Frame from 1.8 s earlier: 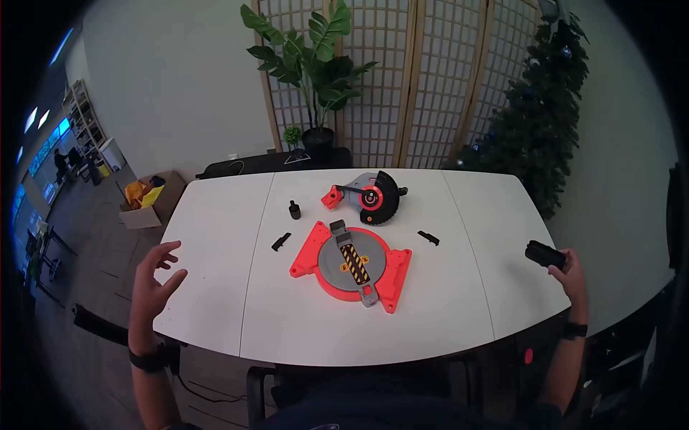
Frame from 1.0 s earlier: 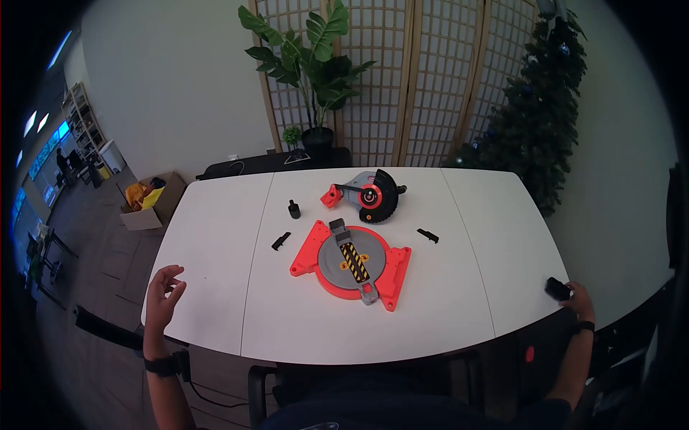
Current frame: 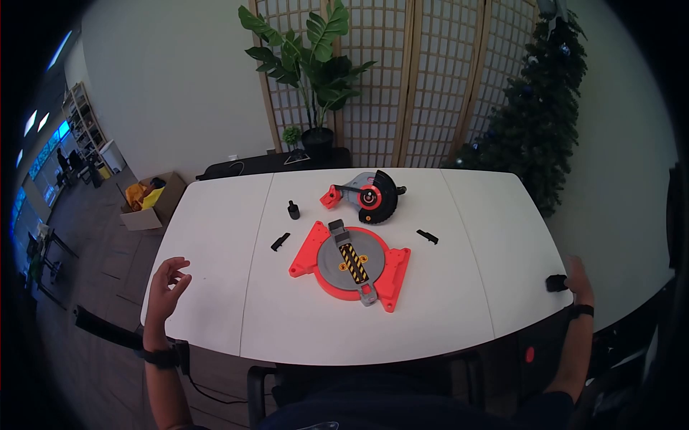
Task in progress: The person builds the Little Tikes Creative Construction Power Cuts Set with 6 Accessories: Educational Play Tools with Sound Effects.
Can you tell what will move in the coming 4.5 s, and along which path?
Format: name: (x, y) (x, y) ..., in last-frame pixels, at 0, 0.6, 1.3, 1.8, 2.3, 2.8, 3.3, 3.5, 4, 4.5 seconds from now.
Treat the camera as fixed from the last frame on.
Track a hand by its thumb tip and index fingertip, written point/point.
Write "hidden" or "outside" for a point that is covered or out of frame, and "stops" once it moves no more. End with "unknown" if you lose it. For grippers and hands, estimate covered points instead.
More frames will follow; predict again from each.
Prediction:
left hand: (189, 275)/(183, 257) (248, 252)/(244, 232) (327, 269)/(322, 224) (337, 245)/(325, 230) (341, 244)/(335, 227) (342, 248)/(336, 228) (332, 242)/(326, 227) (341, 245)/(330, 231) (355, 235)/(357, 219) (354, 228)/(355, 213)
right hand: (568, 276)/(566, 253) (474, 248)/(470, 229) (376, 293)/(377, 240) (392, 289)/(381, 236) (394, 289)/(383, 240) (399, 286)/(383, 238) (403, 285)/(383, 234) (402, 286)/(383, 234) (402, 283)/(384, 234) (401, 278)/(386, 229)

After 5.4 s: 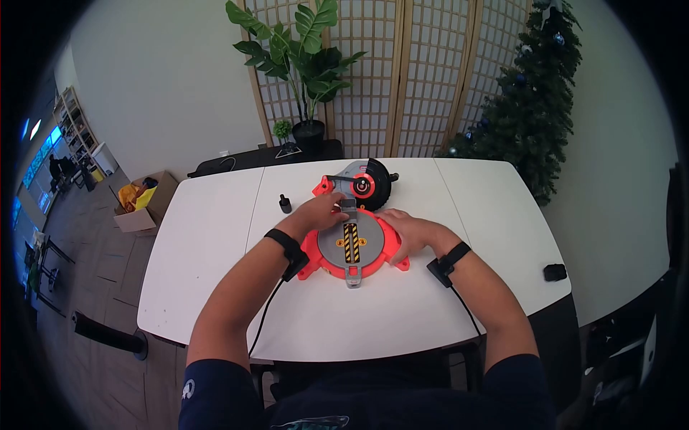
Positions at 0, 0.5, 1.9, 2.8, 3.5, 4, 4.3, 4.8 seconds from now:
flat black fence piece: (422, 222) (422, 222) (411, 222) (379, 223) stops
left hand: (345, 215)/(344, 198) (337, 260)/(330, 210) unknown
right hand: (394, 262)/(377, 212) (421, 224)/(421, 211) (418, 233)/(419, 228) (390, 222)/(386, 216) (389, 225)/(385, 220) stops

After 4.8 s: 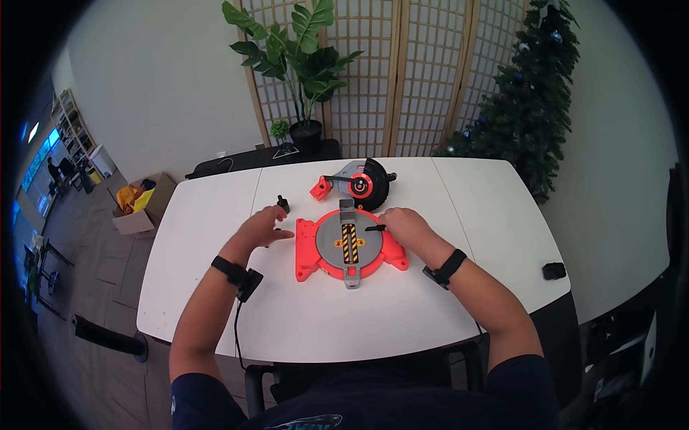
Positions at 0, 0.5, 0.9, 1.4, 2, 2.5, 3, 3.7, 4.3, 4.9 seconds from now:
toy saw head with black blade guard: (360, 185) (360, 185) (360, 185) (360, 185) (398, 182) (409, 190) stops
flat black fence piece: hidden (273, 233) (277, 217) (317, 221) (316, 224) (311, 223) (311, 218) (310, 212) (315, 222) (317, 227)
left hand: (294, 237)/(284, 214) (272, 242)/(264, 233) (286, 226)/(273, 223) (332, 257)/(312, 224) (330, 258)/(310, 226) (319, 271)/(307, 224) (319, 266)/(306, 220) (312, 211)/(308, 214) (307, 222)/(312, 218) (308, 227)/(309, 222)
right hand: (388, 222)/(386, 224) (390, 228)/(384, 225) (384, 220)/(387, 207) (377, 186)/(383, 166) (416, 186)/(422, 174) (428, 196)/(436, 182) (387, 237)/(387, 201) (382, 255)/(372, 210) stops

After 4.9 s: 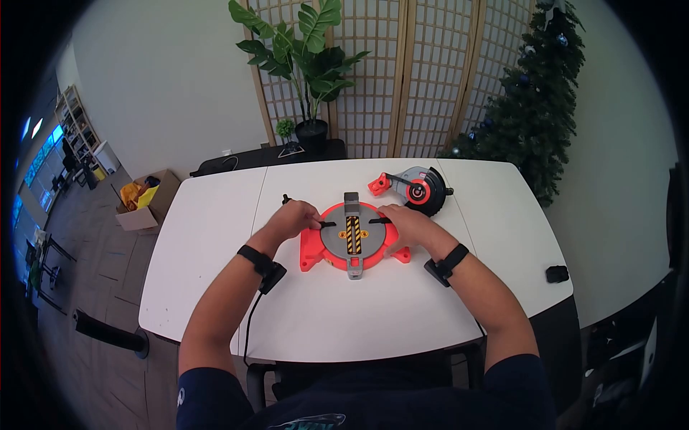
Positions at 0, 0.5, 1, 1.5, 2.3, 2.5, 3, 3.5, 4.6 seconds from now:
toy saw head with black blade guard: (417, 190) (417, 190) (417, 190) (417, 190) (417, 190) (417, 190) (417, 190) (415, 189) (397, 184)
left hand: (317, 224)/(318, 218) (317, 225)/(318, 219) (316, 226)/(317, 219) (316, 227)/(316, 219) (316, 226)/(316, 219) (316, 227)/(317, 219) (322, 240)/(323, 214) (324, 257)/(322, 213) (336, 237)/(325, 198)
right hand: (390, 251)/(380, 210) (390, 253)/(380, 210) (389, 252)/(380, 212) (383, 225)/(386, 216) (385, 218)/(388, 215) (387, 220)/(386, 214) (401, 209)/(401, 191) (430, 192)/(438, 177) (419, 174)/(427, 174)

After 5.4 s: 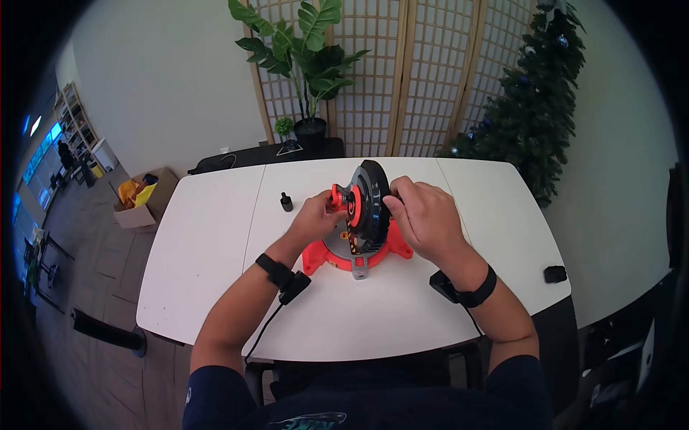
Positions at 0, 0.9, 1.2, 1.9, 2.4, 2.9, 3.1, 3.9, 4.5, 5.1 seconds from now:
toy saw head with black blade guard: (364, 204) (367, 192) (361, 181) (357, 179) (359, 184) (360, 188) (365, 189) (368, 193) stops
left hand: (347, 210)/(341, 197) (347, 201)/(343, 188) (350, 197)/(352, 180) (350, 200)/(351, 179) (352, 204)/(353, 188) (355, 212)/(357, 183) (347, 210)/(343, 184) (353, 210)/(349, 189) (354, 209)/(345, 195) (354, 210)/(346, 194)
right hand: (384, 197)/(401, 197) (388, 181)/(395, 161) (382, 172)/(386, 152) (368, 170)/(376, 155) (372, 172)/(378, 165) (373, 170)/(385, 170) (381, 168)/(397, 173) (381, 166)/(401, 177) (380, 171)/(403, 181) (383, 173)/(406, 183)

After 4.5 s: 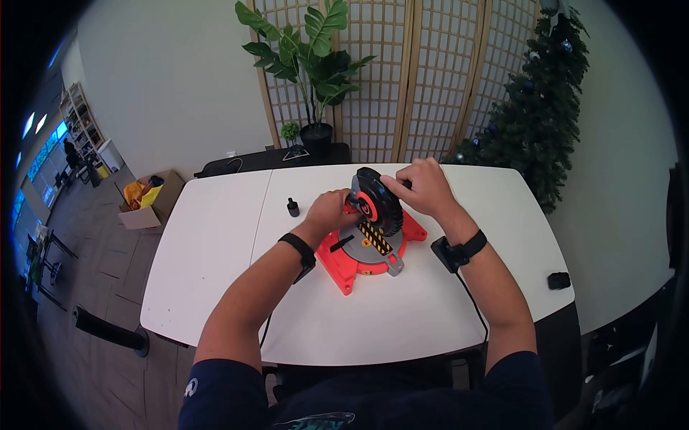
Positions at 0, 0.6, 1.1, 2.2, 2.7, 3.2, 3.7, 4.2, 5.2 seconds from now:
toy saw head with black blade guard: (375, 200) (376, 202) (380, 215) (381, 224) (381, 223) (380, 216) (379, 204) (373, 197) (370, 196)
black knob with peg: (293, 209) (293, 209) (293, 209) (293, 209) (293, 209) (293, 209) (294, 209) (295, 210) (294, 226)
left hand: (360, 214)/(351, 200) (359, 215)/(352, 199) (356, 218)/(354, 194) (352, 218)/(356, 190) (350, 215)/(355, 190) (352, 211)/(350, 180) (317, 205)/(309, 182) (293, 214)/(292, 202) (296, 231)/(299, 220)
right hand: (385, 177)/(408, 187) (388, 179)/(411, 189) (393, 210)/(414, 217) (396, 241)/(414, 233) (396, 238)/(413, 232) (399, 236)/(414, 223) (409, 204)/(409, 192) (392, 193)/(396, 182) (404, 198)/(412, 174)

